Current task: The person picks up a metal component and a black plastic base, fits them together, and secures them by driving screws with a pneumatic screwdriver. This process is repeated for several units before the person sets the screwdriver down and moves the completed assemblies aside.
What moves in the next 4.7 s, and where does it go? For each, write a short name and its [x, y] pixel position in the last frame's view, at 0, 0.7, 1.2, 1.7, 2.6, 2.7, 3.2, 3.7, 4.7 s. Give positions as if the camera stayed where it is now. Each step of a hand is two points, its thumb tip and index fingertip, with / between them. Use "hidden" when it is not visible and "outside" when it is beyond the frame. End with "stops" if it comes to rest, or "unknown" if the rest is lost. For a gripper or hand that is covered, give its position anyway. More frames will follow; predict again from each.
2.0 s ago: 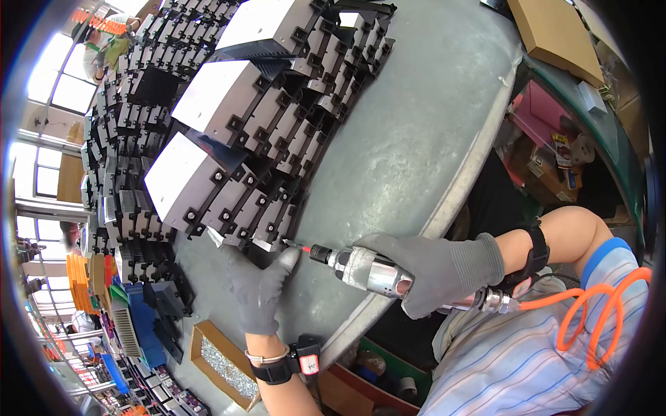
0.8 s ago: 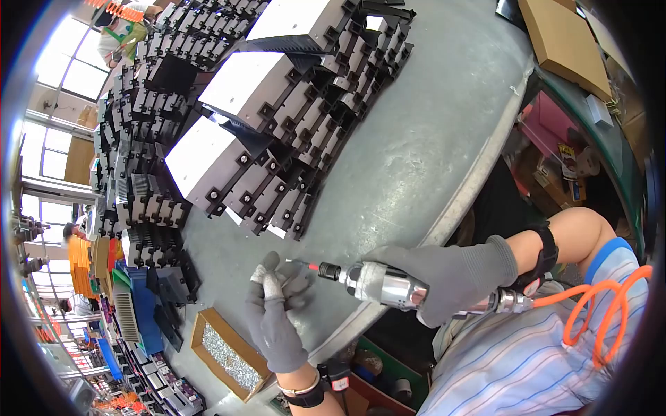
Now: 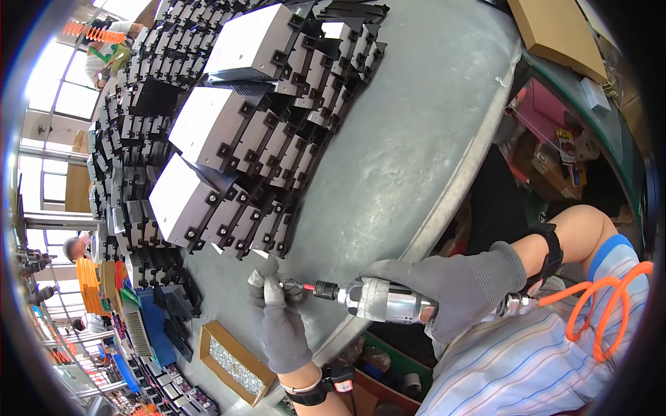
silver pneumatic screwdriver: [402, 305] [406, 302] [403, 267] [387, 251] [383, 251] [382, 251] [434, 273] [439, 290] [464, 268]
left hand: [271, 281]/[272, 261] [277, 273]/[268, 258] [276, 275]/[249, 261] [293, 244]/[254, 221] [296, 244]/[260, 221] [294, 243]/[257, 220] [240, 365]/[228, 362] [213, 371]/[215, 365] [283, 245]/[306, 236]
right hand: [426, 329]/[379, 281] [431, 326]/[379, 278] [428, 295]/[377, 254] [412, 278]/[367, 231] [403, 280]/[358, 239] [402, 279]/[356, 241] [468, 303]/[396, 265] [472, 317]/[399, 282] [493, 295]/[419, 242]

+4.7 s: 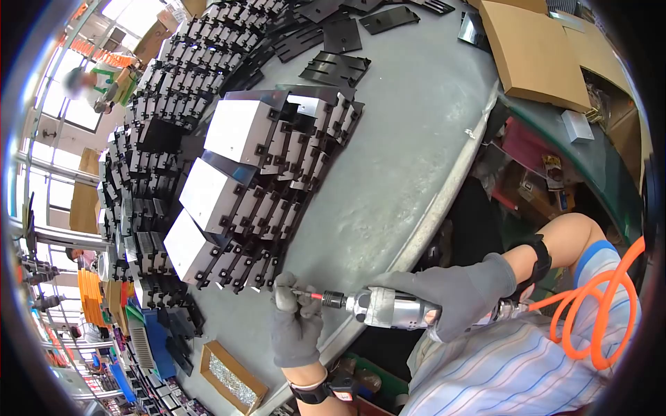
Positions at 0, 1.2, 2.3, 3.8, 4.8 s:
silver pneumatic screwdriver: [408, 311] [367, 266] [358, 267] [348, 276] [407, 343]
left hand: [270, 289]/[289, 280] [277, 286]/[282, 270] [181, 296]/[198, 294] [175, 233]/[192, 231] [274, 320]/[299, 323]
right hand: [432, 333]/[373, 290] [382, 288]/[352, 243] [370, 292]/[345, 254] [353, 297]/[337, 266] [433, 366]/[379, 319]

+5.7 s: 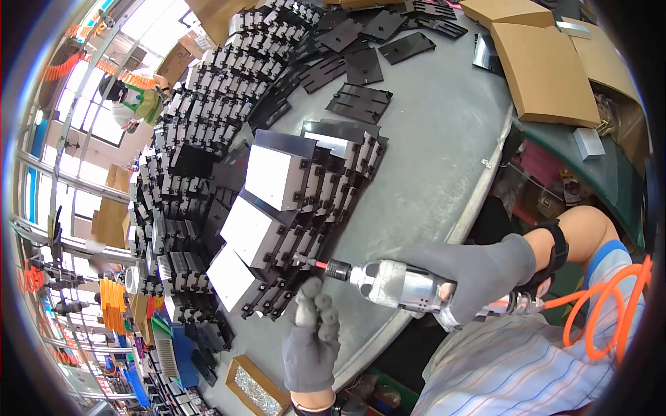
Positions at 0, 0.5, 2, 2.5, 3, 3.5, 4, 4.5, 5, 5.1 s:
silver pneumatic screwdriver: [418, 290] [424, 326] [425, 331] [396, 271] [389, 276] [383, 280] [419, 327] [418, 340] [412, 340] [411, 339]
left hand: [299, 304]/[313, 284] [284, 302]/[303, 289] [280, 308]/[307, 294] [230, 209]/[221, 207] [237, 211]/[225, 210] [235, 212]/[224, 213] [302, 307]/[312, 290] [281, 312]/[303, 299] [286, 314]/[300, 304] [287, 317]/[302, 306]
right hand: [443, 316]/[380, 278] [453, 350]/[388, 305] [451, 353]/[386, 329] [414, 302]/[367, 267] [406, 310]/[371, 276] [398, 312]/[371, 284] [446, 351]/[384, 310] [447, 366]/[388, 323] [443, 367]/[384, 325] [439, 366]/[386, 326]

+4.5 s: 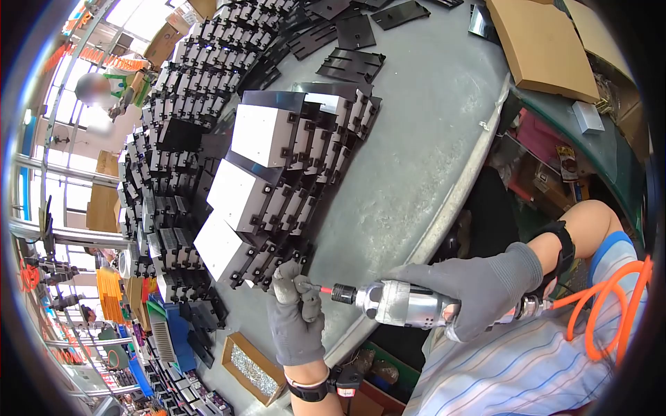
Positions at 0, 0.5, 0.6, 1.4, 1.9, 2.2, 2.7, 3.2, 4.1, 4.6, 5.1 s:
silver pneumatic screwdriver: [420, 307] [414, 307] [413, 306] [418, 304] [393, 285] [371, 275] [361, 282] [359, 281] [411, 320] [404, 317] [394, 279]
left hand: [271, 278]/[295, 265] [277, 282]/[291, 271] [278, 284]/[294, 273] [293, 290]/[297, 286] [259, 292]/[269, 273] [178, 204]/[193, 192] [208, 200]/[208, 189] [204, 189]/[204, 182] [246, 281]/[275, 275] [247, 286]/[263, 274] [222, 263]/[239, 243]
right hand: [453, 336]/[387, 289] [450, 336]/[382, 291] [445, 335]/[385, 292] [443, 327]/[391, 314] [415, 318]/[362, 284] [390, 313]/[345, 275] [375, 321]/[343, 287] [376, 322]/[339, 286] [439, 344]/[374, 294] [434, 350]/[361, 307] [415, 315]/[364, 272]

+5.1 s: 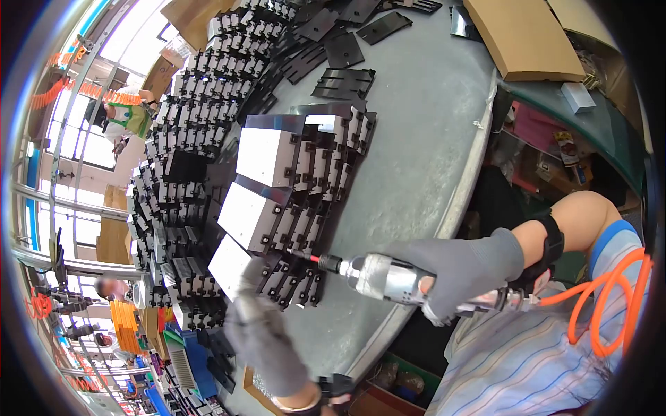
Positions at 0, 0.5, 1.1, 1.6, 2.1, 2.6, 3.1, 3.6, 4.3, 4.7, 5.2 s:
silver pneumatic screwdriver: [406, 284] [404, 252] [401, 251] [397, 250] [391, 251] [409, 255] [430, 287] [431, 298] [426, 303] [410, 287] [378, 276]
left hand: [237, 283]/[252, 264] [233, 197]/[231, 204] [210, 194]/[202, 196] [227, 178]/[220, 195] [230, 175]/[219, 197] [191, 165]/[190, 189] [320, 280]/[323, 265] [308, 280]/[312, 266] [301, 283]/[321, 279] [304, 294]/[321, 282] [204, 226]/[217, 218]
right hand: [429, 316]/[376, 281] [425, 283]/[376, 252] [419, 278]/[379, 248] [415, 276]/[374, 246] [404, 274]/[375, 255] [431, 284]/[385, 257] [458, 312]/[401, 278] [463, 325]/[403, 282] [452, 328]/[398, 284] [432, 316]/[379, 289] [400, 310]/[359, 278]

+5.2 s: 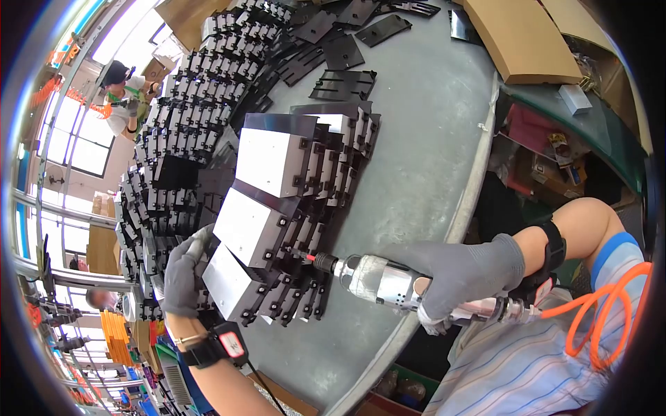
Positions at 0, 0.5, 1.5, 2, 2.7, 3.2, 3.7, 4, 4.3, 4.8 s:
silver pneumatic screwdriver: [399, 285] [390, 290] [419, 287] [486, 268] [526, 256] [515, 303] [510, 310] [508, 308] [507, 303] [517, 282]
metal heat sink with black plastic base: [252, 225] [267, 233] [263, 231] [249, 233] [385, 223] stops
left hand: [198, 235]/[211, 227] [218, 219]/[229, 216] [283, 264]/[212, 223] [288, 266]/[222, 235] [369, 342]/[377, 295] [368, 326]/[379, 306] [380, 314]/[383, 291] [380, 310]/[383, 293] [396, 301]/[389, 288] [429, 265]/[423, 257]
right hand: [427, 320]/[376, 288] [410, 320]/[372, 297] [453, 321]/[396, 296] [516, 295]/[457, 281] [553, 279]/[486, 261] [541, 320]/[476, 299] [537, 326]/[472, 300] [534, 324]/[470, 297] [536, 321]/[474, 291] [541, 299]/[488, 267]

